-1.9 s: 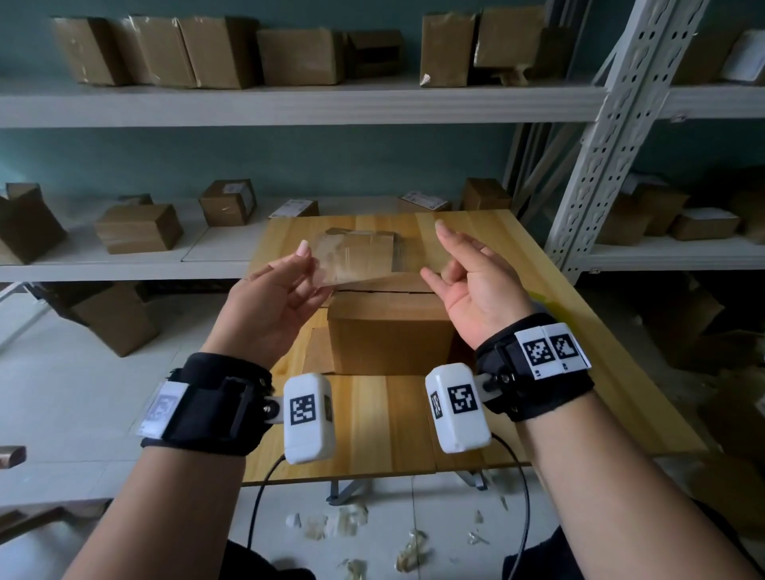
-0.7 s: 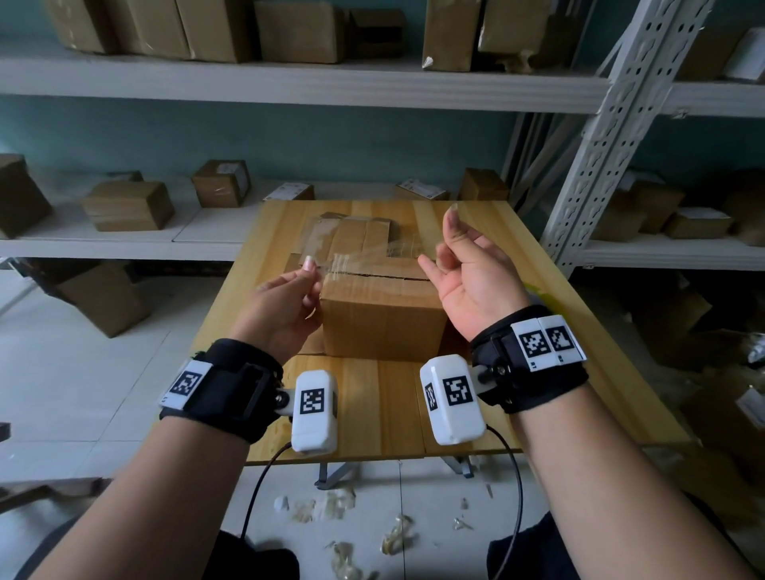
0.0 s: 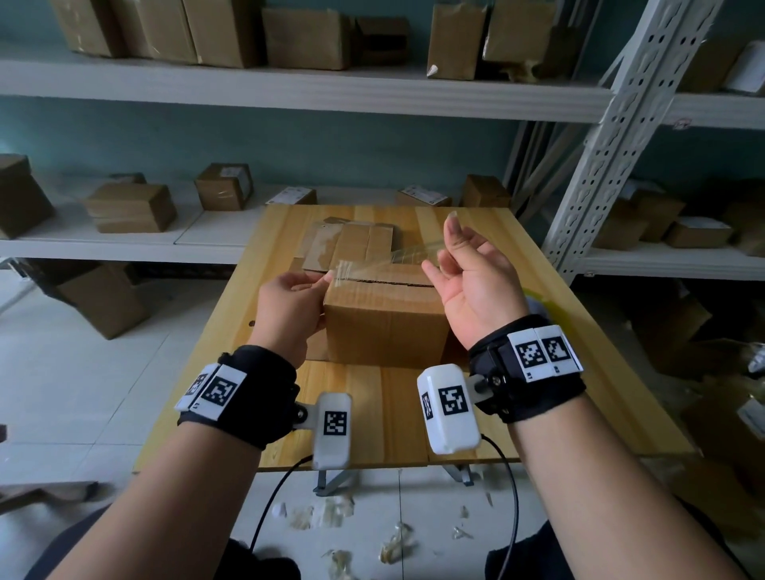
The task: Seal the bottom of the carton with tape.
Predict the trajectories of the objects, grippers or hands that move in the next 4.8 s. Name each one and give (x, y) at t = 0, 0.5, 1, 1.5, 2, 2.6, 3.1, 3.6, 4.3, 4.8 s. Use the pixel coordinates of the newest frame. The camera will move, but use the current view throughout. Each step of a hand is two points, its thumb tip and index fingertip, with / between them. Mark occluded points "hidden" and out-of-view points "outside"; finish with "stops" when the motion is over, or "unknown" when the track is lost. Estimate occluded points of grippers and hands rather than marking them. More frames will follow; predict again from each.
strip of clear tape: (388, 261) (389, 260) (386, 260) (388, 260) (387, 263) (389, 266) (394, 260) (402, 261) (407, 265) (405, 269)
left hand: (332, 269)/(327, 279) (323, 263)/(333, 275) (318, 255)/(319, 270) (327, 256)/(327, 273) (326, 261)/(326, 274) (333, 269)/(332, 283) (332, 244)/(350, 242) (403, 292)/(380, 254) (414, 297)/(380, 269) (425, 290)/(383, 273)
right hand: (449, 226)/(449, 228) (456, 226)/(455, 228) (462, 224)/(459, 226) (462, 227)/(464, 229) (461, 229)/(461, 230) (456, 232)/(461, 231) (458, 232)/(459, 233) (466, 232)/(464, 227) (459, 245)/(476, 232) (455, 238)/(476, 223)

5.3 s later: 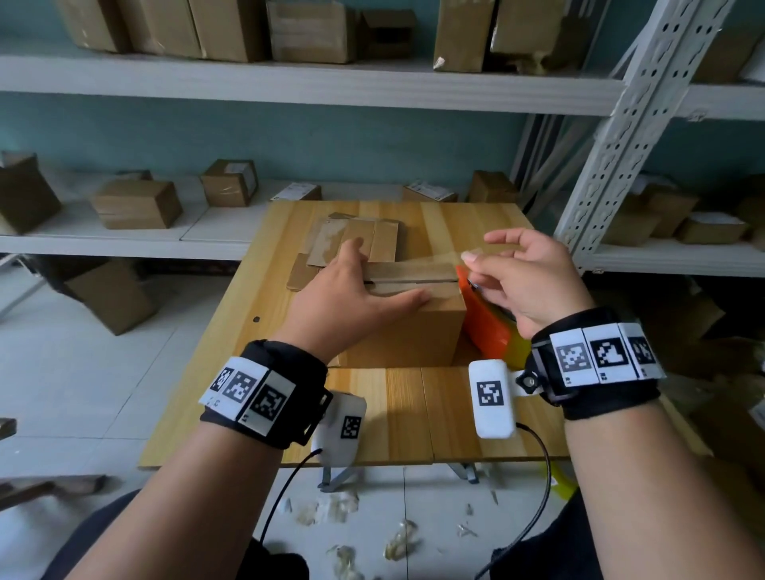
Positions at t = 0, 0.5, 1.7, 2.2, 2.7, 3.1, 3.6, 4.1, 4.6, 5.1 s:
small brown cardboard carton: (399, 316) (401, 316) (396, 317) (385, 316) (383, 318) (382, 320) (386, 321) (412, 319) (395, 346) (421, 321)
strip of clear tape: (411, 265) (407, 270) (404, 277) (398, 276) (394, 276) (398, 278) (400, 278) (407, 253) (348, 252) (415, 249)
left hand: (434, 290)/(368, 239) (420, 268)/(344, 221) (341, 251)/(353, 277) (342, 252)/(342, 287) (337, 261)/(337, 270) (368, 253)/(347, 275) (351, 253)/(354, 256) (362, 249)/(367, 263) (386, 267)/(376, 275) (363, 251)/(369, 270)
right hand: (465, 256)/(482, 237) (467, 266)/(478, 248) (467, 269)/(479, 258) (452, 273)/(471, 257) (446, 281)/(472, 261) (450, 275)/(470, 253) (460, 266)/(475, 247) (435, 218)/(456, 193) (341, 210)/(364, 198) (445, 195)/(471, 185)

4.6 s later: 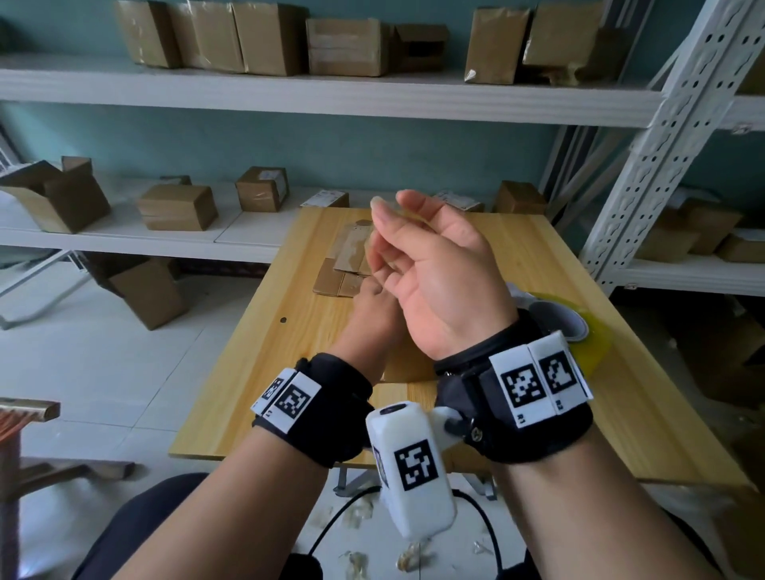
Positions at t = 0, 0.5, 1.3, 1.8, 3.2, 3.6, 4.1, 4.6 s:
small brown cardboard carton: (418, 353) (445, 328) (445, 327) (428, 327) (424, 330) (404, 321) (429, 331) (437, 331)
strip of clear tape: (377, 257) (442, 257) (451, 288) (438, 289) (412, 248) (351, 232) (428, 256) (447, 286)
left hand: (413, 274)/(401, 282) (390, 257)/(395, 277) (392, 257)/(395, 277) (385, 256)/(393, 281) (363, 252)/(386, 287) (360, 271)/(369, 287) (361, 256)/(357, 280) (373, 254)/(362, 277)
right hand: (373, 217)/(395, 205) (475, 204)/(501, 195) (511, 273)/(534, 266) (502, 285)/(528, 278) (453, 177)/(488, 184) (342, 159)/(375, 157) (469, 192)/(506, 179) (510, 261)/(541, 261)

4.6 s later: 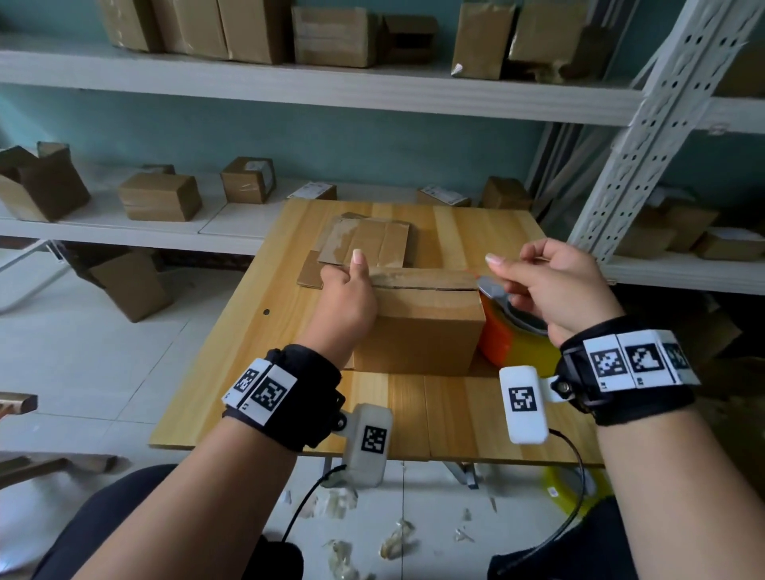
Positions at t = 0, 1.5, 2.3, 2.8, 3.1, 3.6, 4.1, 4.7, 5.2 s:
small brown cardboard carton: (418, 323) (391, 322) (389, 319) (390, 319) (389, 321) (393, 319) (395, 305) stops
strip of clear tape: (428, 279) (398, 286) (392, 283) (393, 282) stops
left hand: (355, 246)/(346, 269) (335, 249)/(328, 268) (321, 254)/(323, 271) (322, 252)/(326, 270) (363, 249)/(330, 267) (352, 257)/(330, 259) (374, 266)/(339, 256) (400, 264)/(365, 281) (339, 253)/(364, 287)
right hand: (489, 255)/(519, 255) (461, 281)/(485, 295) (455, 298)/(445, 287) (450, 278)/(465, 323) (441, 270)/(458, 327) (445, 257)/(433, 292) (421, 257)/(458, 260) (398, 280)/(458, 272) (455, 264)/(453, 289)

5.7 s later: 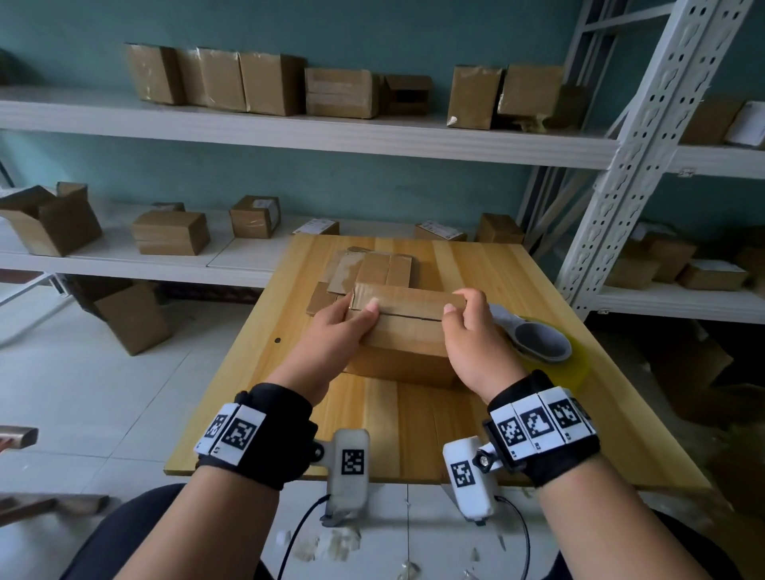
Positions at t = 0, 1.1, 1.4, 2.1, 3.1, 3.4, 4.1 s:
small brown cardboard carton: (405, 335) (418, 325) (419, 333) (412, 336) (404, 347) stops
strip of clear tape: (409, 315) (423, 306) (429, 329) (411, 331) (412, 321) (411, 320) (401, 319)
left hand: (375, 296)/(382, 300) (423, 307)/(379, 242) (422, 324)/(411, 254) (397, 285)/(390, 272) (371, 285)/(368, 272) (364, 282)/(368, 288) (380, 286)/(369, 294)
right hand: (447, 302)/(451, 292) (432, 303)/(461, 238) (454, 275)/(453, 276) (410, 324)/(433, 263) (413, 381)/(436, 289) (412, 373)/(434, 288) (407, 304)/(428, 289)

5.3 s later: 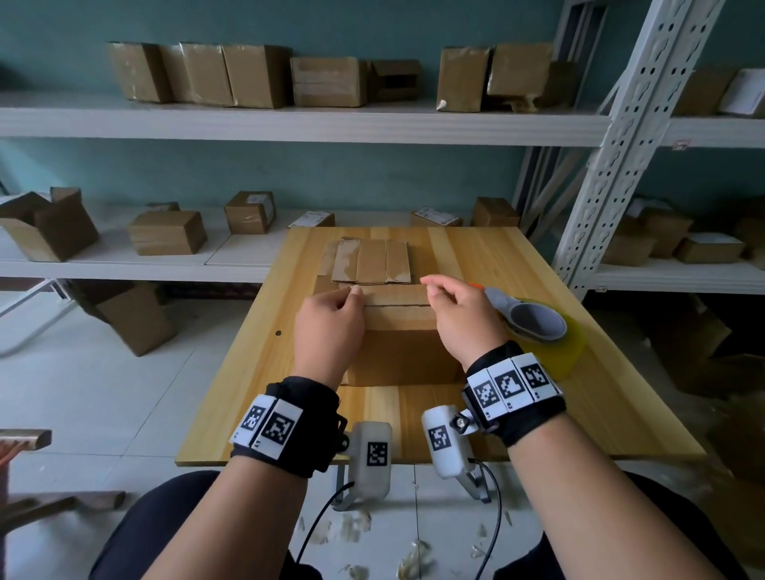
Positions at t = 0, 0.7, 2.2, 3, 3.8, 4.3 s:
left hand: (355, 281)/(373, 296) (364, 294)/(384, 296) (356, 286)/(370, 286) (364, 294)/(359, 317) (387, 284)/(366, 285) (353, 285)/(363, 276)
right hand: (436, 282)/(421, 276) (441, 299)/(436, 270) (458, 297)/(441, 285) (451, 284)/(437, 277) (418, 292)/(431, 287) (457, 294)/(443, 278)

